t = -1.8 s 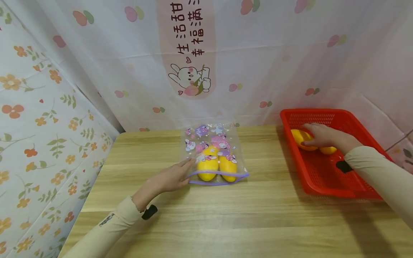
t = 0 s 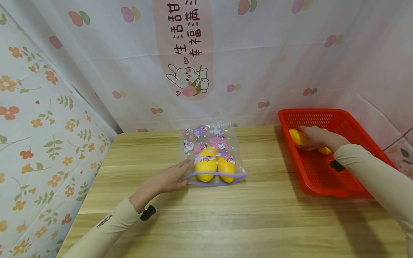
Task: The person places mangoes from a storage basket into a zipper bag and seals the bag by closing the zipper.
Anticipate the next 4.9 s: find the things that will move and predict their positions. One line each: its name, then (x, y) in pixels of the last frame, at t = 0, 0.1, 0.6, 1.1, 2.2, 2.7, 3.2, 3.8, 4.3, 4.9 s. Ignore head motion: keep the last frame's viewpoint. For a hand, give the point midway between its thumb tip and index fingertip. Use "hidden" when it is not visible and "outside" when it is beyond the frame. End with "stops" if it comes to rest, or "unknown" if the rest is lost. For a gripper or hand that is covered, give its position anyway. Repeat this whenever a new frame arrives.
yellow mango: (299, 139) (299, 139) (299, 139) (299, 137) (308, 132) (310, 131) (312, 130) (310, 131) (308, 131) (306, 132)
right hand: (300, 140) (301, 139) (301, 140) (303, 139) (315, 134) (316, 133) (317, 132) (317, 133) (315, 133) (312, 134)

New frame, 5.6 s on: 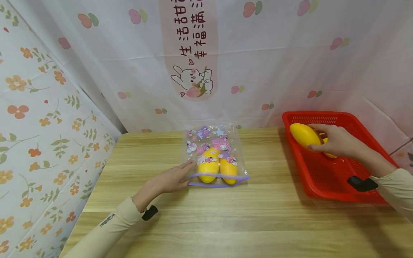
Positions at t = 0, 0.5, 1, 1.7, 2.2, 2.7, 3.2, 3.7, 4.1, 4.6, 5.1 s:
yellow mango: (305, 137) (304, 137) (301, 137) (295, 139) (290, 141) (282, 145) (275, 149) (270, 153) (266, 159) (258, 167) (252, 173)
right hand: (310, 138) (308, 138) (305, 138) (300, 140) (295, 142) (288, 145) (280, 150) (274, 154) (269, 160) (261, 168) (255, 173)

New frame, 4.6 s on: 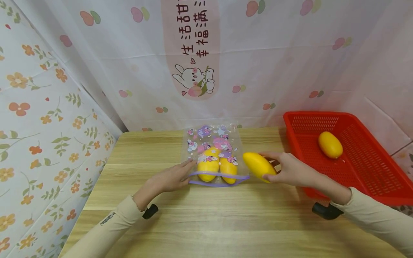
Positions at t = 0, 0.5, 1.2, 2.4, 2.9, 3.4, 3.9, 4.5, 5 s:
yellow mango: (259, 167) (254, 172) (246, 177) (236, 192) (234, 195) (234, 195) (232, 196) (229, 196) (223, 197)
right hand: (262, 168) (256, 173) (249, 178) (237, 190) (235, 192) (236, 193) (235, 194) (232, 194) (226, 194)

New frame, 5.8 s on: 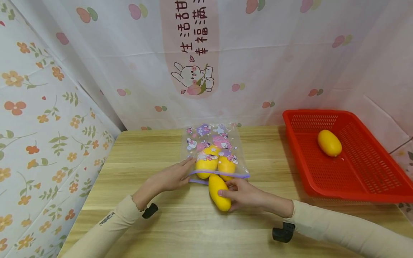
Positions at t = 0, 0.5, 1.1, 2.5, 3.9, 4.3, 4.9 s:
yellow mango: (219, 193) (218, 192) (217, 192) (211, 189) (208, 183) (204, 182) (203, 181)
right hand: (223, 191) (221, 190) (220, 190) (216, 189) (210, 186) (211, 187) (210, 189)

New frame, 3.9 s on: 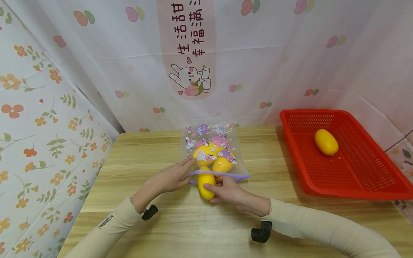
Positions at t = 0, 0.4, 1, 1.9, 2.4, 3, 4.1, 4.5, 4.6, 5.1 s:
yellow mango: (206, 183) (202, 183) (201, 182) (201, 182) (201, 182) (200, 179) (200, 175) stops
right hand: (208, 186) (210, 187) (209, 190) (210, 197) (210, 198) (209, 196) (206, 194) (204, 193) stops

